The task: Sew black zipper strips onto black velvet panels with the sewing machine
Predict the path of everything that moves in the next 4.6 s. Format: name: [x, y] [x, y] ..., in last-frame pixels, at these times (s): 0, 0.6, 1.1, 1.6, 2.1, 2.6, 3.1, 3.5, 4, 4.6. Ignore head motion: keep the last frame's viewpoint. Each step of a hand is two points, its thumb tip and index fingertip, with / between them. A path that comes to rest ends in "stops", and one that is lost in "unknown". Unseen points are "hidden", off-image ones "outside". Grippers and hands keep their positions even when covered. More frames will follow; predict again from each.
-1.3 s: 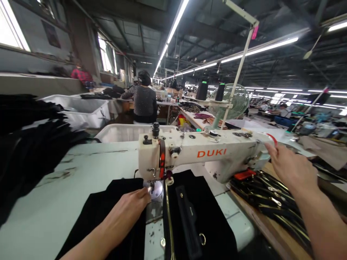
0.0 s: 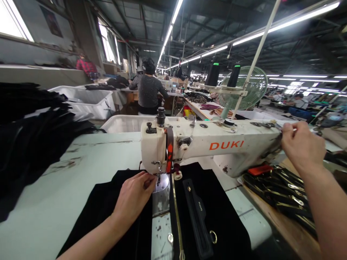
pink-handled thread snips: [222, 169] [282, 134] stops
right hand: [287, 124]/[286, 129] [168, 176]/[166, 179] [170, 177]/[167, 179] [164, 180]/[162, 180] [164, 178]/[160, 179] [161, 182]/[160, 181] [166, 179]/[165, 181] stops

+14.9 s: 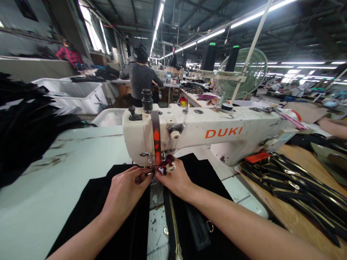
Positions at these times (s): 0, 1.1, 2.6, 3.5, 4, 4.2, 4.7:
right hand: [159, 171]/[155, 172] [157, 172]/[162, 179] [165, 167]/[164, 172] [162, 169]/[160, 170] stops

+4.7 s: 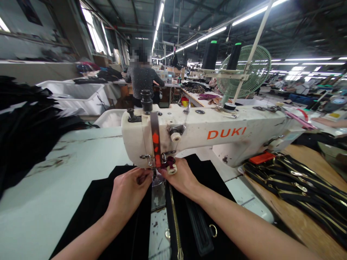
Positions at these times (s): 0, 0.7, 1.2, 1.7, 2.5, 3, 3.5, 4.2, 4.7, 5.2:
pink-handled thread snips: [295, 118] [295, 118] [295, 118] [295, 118] [295, 118] [295, 118] [318, 110] [173, 190] [326, 114] hidden
right hand: [163, 170]/[161, 172] [160, 173]/[155, 173] [160, 172]/[155, 173] [159, 172]/[155, 173] [161, 172]/[160, 173] [168, 175]/[170, 177] [311, 110]/[312, 120] [173, 189]/[179, 194] [325, 106]/[320, 114] [272, 130]/[266, 127]

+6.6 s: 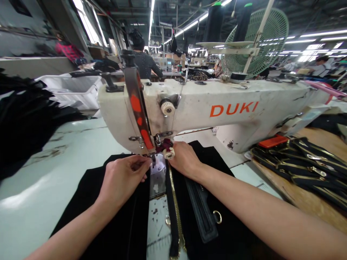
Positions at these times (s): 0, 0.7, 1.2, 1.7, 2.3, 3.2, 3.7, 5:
right hand: [163, 150]/[167, 153] [158, 160]/[156, 160] [158, 160]/[157, 163] unknown

